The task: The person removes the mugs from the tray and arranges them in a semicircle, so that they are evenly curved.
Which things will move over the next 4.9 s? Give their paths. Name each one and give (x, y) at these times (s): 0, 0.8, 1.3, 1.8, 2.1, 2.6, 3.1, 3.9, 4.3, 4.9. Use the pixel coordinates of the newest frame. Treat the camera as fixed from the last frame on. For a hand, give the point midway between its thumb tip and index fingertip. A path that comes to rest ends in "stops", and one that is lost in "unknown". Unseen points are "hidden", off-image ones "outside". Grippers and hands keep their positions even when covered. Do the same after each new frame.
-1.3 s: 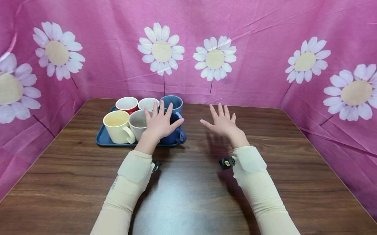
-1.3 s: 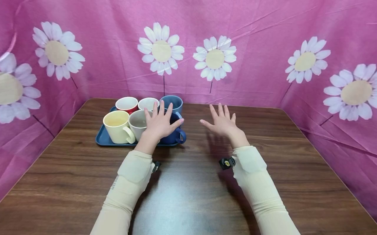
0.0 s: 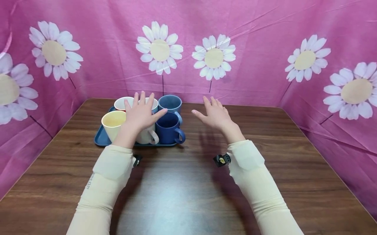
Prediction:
navy blue mug: (168, 129) (168, 129) (168, 129) (168, 129) (168, 129) (168, 129) (167, 128) (167, 128) (171, 125) (198, 132)
left hand: (162, 101) (120, 110) (103, 120) (99, 128) (98, 132) (104, 137) unknown
right hand: (202, 103) (186, 118) (181, 127) (179, 131) (179, 132) (178, 132) (178, 134) (179, 134) (185, 132) (214, 141)

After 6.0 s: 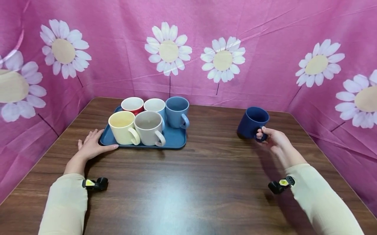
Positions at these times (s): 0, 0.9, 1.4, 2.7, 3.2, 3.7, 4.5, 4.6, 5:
navy blue mug: (253, 123) (254, 112) (252, 111) hidden (254, 111) stops
right hand: (266, 129) (264, 114) (262, 114) unknown

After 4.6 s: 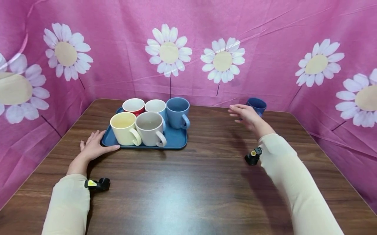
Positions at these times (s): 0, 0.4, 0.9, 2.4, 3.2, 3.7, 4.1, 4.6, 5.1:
slate blue mug: (178, 113) (178, 113) (178, 113) (177, 113) (188, 110) (209, 109) (223, 110) (233, 111) (236, 111)
right hand: (234, 107) (216, 113) (200, 117) (185, 118) (197, 116) (219, 116) (233, 116) (242, 117) (244, 115)

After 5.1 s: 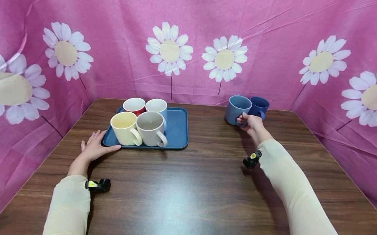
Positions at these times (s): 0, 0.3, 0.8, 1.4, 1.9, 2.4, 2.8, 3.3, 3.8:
right hand: (247, 114) (247, 112) (248, 112) (251, 112) (251, 111) (252, 110) (260, 108) (258, 106) (239, 106)

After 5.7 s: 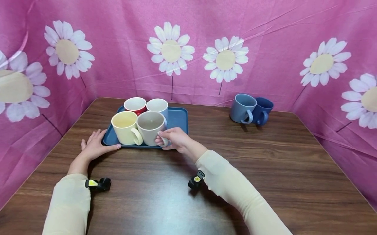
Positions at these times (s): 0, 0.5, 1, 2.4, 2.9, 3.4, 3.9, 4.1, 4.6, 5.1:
gray mug: (151, 128) (152, 129) (155, 128) (206, 121) (218, 119) (225, 116) (226, 115) stops
right hand: (159, 136) (161, 138) (167, 138) (219, 131) (230, 127) (236, 123) (236, 120) stops

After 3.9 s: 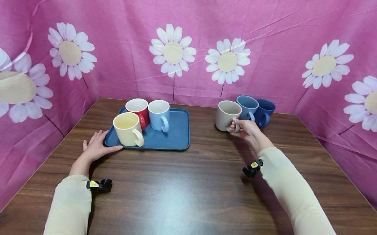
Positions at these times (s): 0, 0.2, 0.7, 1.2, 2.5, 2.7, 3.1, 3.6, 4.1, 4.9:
right hand: (238, 121) (238, 120) (239, 120) (238, 119) (242, 131) (235, 136) (215, 139) (187, 139) (157, 138) (136, 134)

